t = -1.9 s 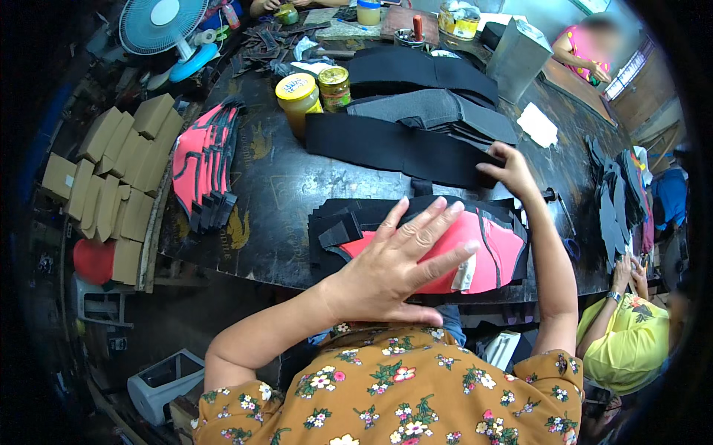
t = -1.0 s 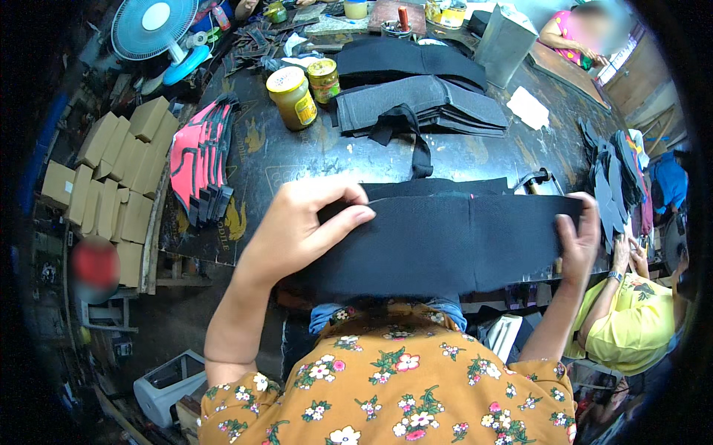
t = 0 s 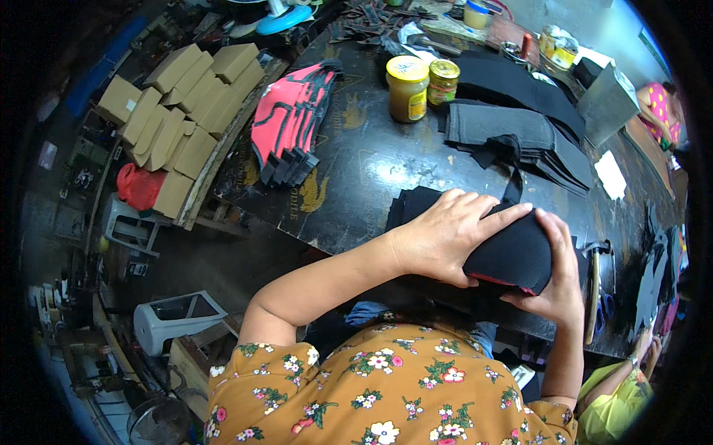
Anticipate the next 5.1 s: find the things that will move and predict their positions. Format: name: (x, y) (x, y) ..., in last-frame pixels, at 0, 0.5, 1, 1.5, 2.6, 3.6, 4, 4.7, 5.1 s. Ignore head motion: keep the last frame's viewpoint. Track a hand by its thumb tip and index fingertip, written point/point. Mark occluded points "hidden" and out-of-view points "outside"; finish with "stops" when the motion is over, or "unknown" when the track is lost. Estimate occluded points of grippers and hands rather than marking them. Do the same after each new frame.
black fabric panel: (496, 245) (481, 250) (517, 259) (517, 259) hidden hidden hidden hidden hidden
pink shoe upper with black trim: (274, 117) (283, 114) (209, 60) (587, 189) (496, 252) (502, 274) stops
stack of black and grey fabric panels: (518, 139) (518, 139) (518, 139) (518, 139) (518, 139) (512, 144) (521, 145) (541, 130) (513, 157)
black fabric panel: hidden hidden hidden hidden hidden hidden hidden (540, 130) (512, 158)
left hand: (473, 286)/(523, 203) (301, 98)/(269, 79) (159, 20)/(192, 24) (517, 23)/outside (519, 308)/(563, 262) (482, 151)/(484, 118) (502, 121)/(512, 109) (500, 116)/(510, 115) (482, 137)/(489, 111)
right hand: (508, 295)/(538, 211) (508, 336)/(555, 220) (524, 353)/(606, 209) (623, 272)/(633, 238) (538, 161)/(547, 114) (542, 156)/(545, 113) (547, 169)/(544, 130) (564, 183)/(557, 158) (547, 184)/(555, 154)

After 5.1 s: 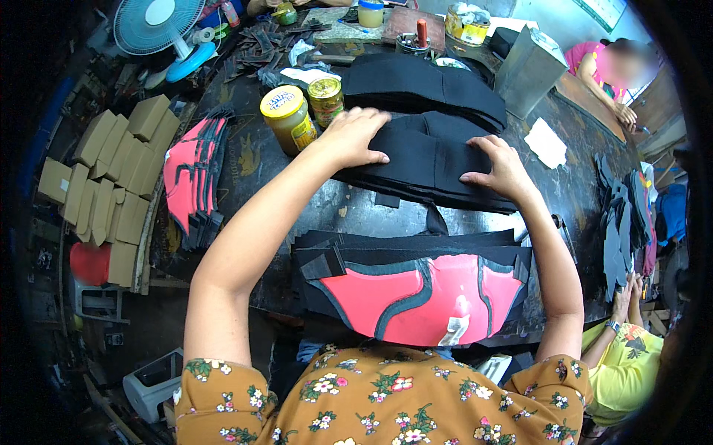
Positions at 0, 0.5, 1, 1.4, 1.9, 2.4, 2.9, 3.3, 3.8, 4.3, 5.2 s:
black fabric panel: (423, 159) (427, 166) (404, 300) (414, 254) (420, 288) (390, 278) (388, 280) (399, 287) (403, 287) (403, 287) hidden
stack of pink shoe uppers: (195, 179) (195, 179) (195, 179) (195, 179) (195, 179) (195, 179) (230, 203) (224, 208) (217, 216) stops
pink shoe upper with black trim: hidden hidden hidden (179, 186) (179, 186) (179, 186) (212, 208) (210, 210) (203, 210) (187, 210) (420, 273)
left hand: (384, 147)/(386, 117) (387, 169)/(397, 125) (201, 229)/(179, 177) (331, 245)/(313, 235) (430, 330)/(471, 235) (183, 130)/(149, 136) (217, 179)/(202, 187) (216, 180)/(190, 192) (195, 175)/(174, 196) (198, 228)/(164, 210) (447, 359)/(485, 305)
right hand: (469, 176)/(473, 142) (475, 170)/(479, 154) (636, 262)/(629, 238) (484, 246)/(496, 229) (491, 303)/(514, 251) (481, 311)/(488, 279) (484, 311)/(490, 276) (485, 309)/(493, 273) (498, 306)/(508, 265) (553, 354)/(552, 116) (481, 261)/(482, 234)

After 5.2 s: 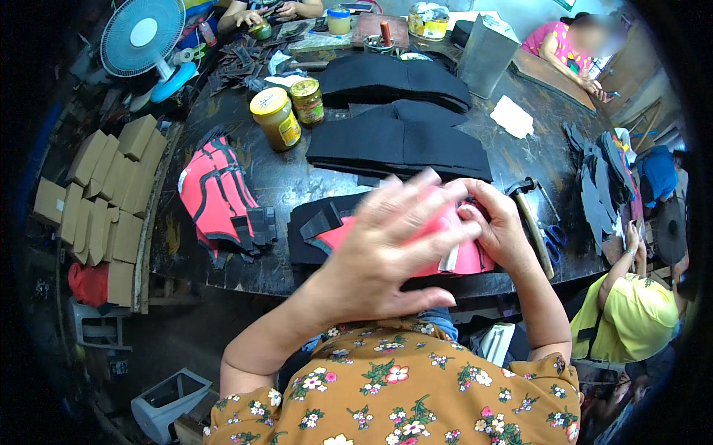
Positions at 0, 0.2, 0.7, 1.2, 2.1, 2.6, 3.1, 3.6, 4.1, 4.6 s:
pink shoe upper with black trim: (407, 234) (410, 228) (409, 237) (414, 269) (414, 269) (414, 269) hidden hidden hidden hidden
black fabric panel: (398, 145) (398, 145) (399, 144) (482, 143) (391, 223) (395, 226) (395, 226) hidden hidden hidden
pink shoe upper with black trim: (212, 198) (212, 198) (212, 198) (212, 198) (212, 198) (201, 198) (412, 84) (413, 240) (417, 223) (418, 226)
left hand: (444, 298)/(466, 233) (442, 270)/(474, 226) (440, 294)/(453, 208) (400, 147)/(373, 74) (263, 156)/(227, 136) (192, 157)/(179, 149) unknown
right hand: (459, 210)/(455, 187) (470, 172)/(464, 157) (460, 145)/(463, 133) (590, 173)/(591, 159) (490, 205)/(491, 199) (501, 203)/(505, 181) (542, 158)/(556, 34) (472, 219)/(444, 179) (462, 150)/(462, 138) (445, 161)/(451, 143)

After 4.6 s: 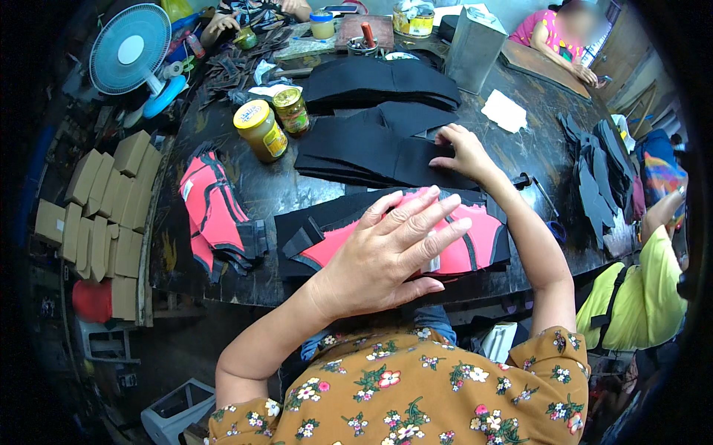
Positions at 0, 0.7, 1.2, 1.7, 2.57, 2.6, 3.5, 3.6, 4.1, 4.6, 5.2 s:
pink shoe upper with black trim: (401, 236) (399, 281) (399, 281) (399, 281) hidden hidden hidden hidden hidden hidden hidden
black fabric panel: (384, 152) (498, 348) (394, 246) (415, 235) (411, 243) (410, 237) (405, 253) (407, 263) (419, 274) (337, 286) (337, 286)
left hand: (443, 291)/(463, 225) (282, 145)/(301, 84) (292, 259)/(285, 251) (406, 286)/(437, 170) (381, 278)/(399, 187) (379, 278)/(398, 187) (384, 295)/(415, 208) (389, 302)/(419, 218) (406, 310)/(425, 229) (367, 332)/(383, 203) (209, 182)/(186, 178)
right hand: (435, 161)/(441, 143) (572, 165)/(562, 123) (462, 216)/(458, 194) (464, 203)/(458, 184) (419, 275)/(418, 185) (418, 275)/(418, 185) (419, 188)/(400, 182) (411, 212)/(396, 205) (416, 227)/(403, 225) (526, 318)/(468, 235) (536, 251)/(503, 185)

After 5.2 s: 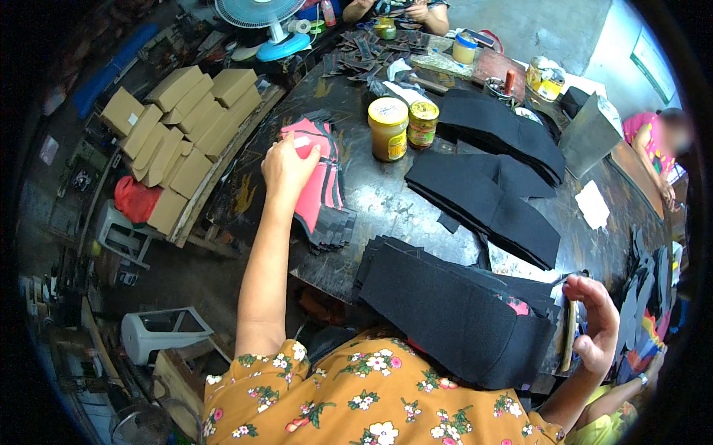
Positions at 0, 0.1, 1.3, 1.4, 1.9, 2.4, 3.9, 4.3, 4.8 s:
pink shoe upper with black trim: (310, 178) (308, 173) (456, 338) (459, 339) (458, 340) (458, 340) hidden hidden hidden
black fabric panel: (485, 206) (485, 206) (485, 206) (485, 206) (487, 217) (523, 192) (462, 330) (462, 323) (462, 323)
pink shoe upper with black trim: hidden hidden (309, 173) (309, 173) (309, 173) (309, 173) (309, 173) (302, 185) (548, 126)
left hand: (315, 151)/(292, 136) (313, 148)/(294, 130) (412, 287)/(431, 249) (403, 284)/(425, 240) (450, 202)/(467, 171) (411, 159)/(414, 154) (417, 367)/(482, 292) (317, 164)/(289, 141) (531, 122)/outside
right hand: (579, 346)/(577, 282) (578, 335)/(575, 273) (508, 354)/(523, 304) (525, 348)/(535, 292) (530, 243)/(543, 226) (596, 263)/(598, 261) (511, 393)/(515, 312) (547, 366)/(565, 265) (584, 223)/(594, 131)

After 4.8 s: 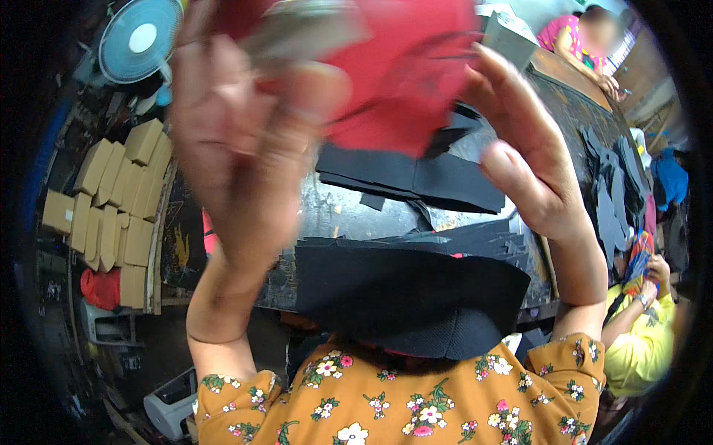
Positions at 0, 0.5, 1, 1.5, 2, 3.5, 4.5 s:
pink shoe upper with black trim: (356, 67) (423, 314) (422, 314) (420, 322) (420, 322) hidden hidden
black fabric panel: (410, 176) (410, 176) (410, 176) (413, 172) (416, 141) (411, 305) hidden
pink shoe upper with black trim: hidden hidden (226, 192) (226, 192) (226, 192) (219, 186) (413, 322)
left hand: (305, 81)/outside (309, 302)/(304, 141) (447, 342)/(494, 294) (383, 166)/(392, 122) (313, 148)/(313, 139) (221, 187)/(202, 168) (324, 300)/(322, 226)
right hand: (490, 159)/(471, 41) (518, 318)/(499, 243) (505, 252)/(493, 204) (457, 189)/(465, 170) (539, 179)/(542, 173) (541, 228)/(534, 177) (512, 318)/(516, 285)

